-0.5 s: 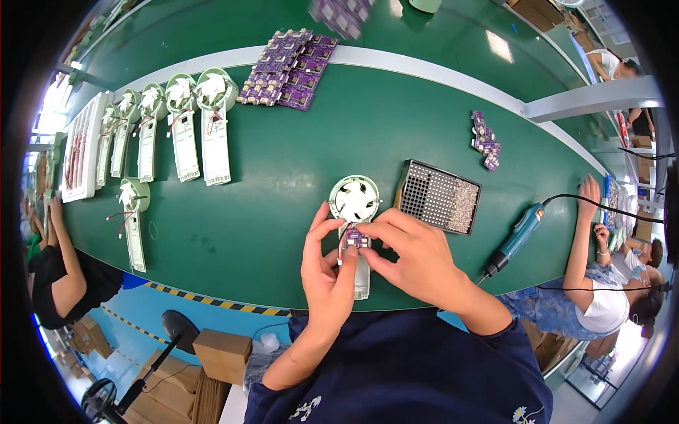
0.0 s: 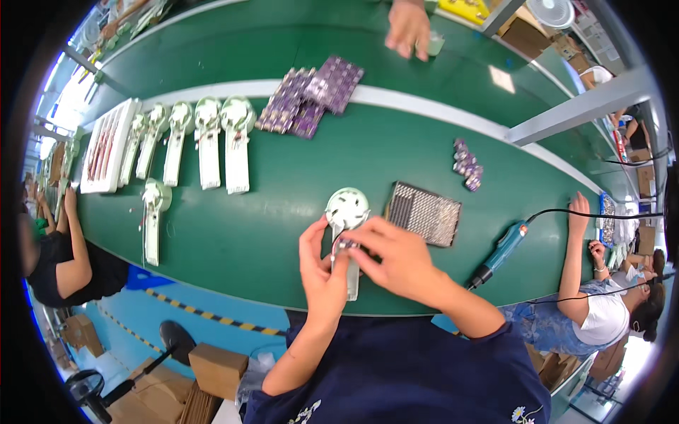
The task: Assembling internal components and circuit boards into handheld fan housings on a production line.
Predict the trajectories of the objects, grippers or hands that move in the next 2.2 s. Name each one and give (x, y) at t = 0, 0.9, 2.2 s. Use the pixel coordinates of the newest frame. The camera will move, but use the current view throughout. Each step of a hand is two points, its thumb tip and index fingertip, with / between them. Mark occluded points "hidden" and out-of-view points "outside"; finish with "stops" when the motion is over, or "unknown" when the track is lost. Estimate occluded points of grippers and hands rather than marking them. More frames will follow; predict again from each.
pale green handheld fan housing: (348, 227) (325, 191) (298, 23)
small purple circuit board: (347, 244) hidden (298, 27)
left hand: (347, 249)/(325, 220) (334, 208)/(297, 171) (293, 33)/(287, 12)
right hand: (353, 253)/(347, 235) (330, 215)/(332, 208) (302, 32)/(304, 31)

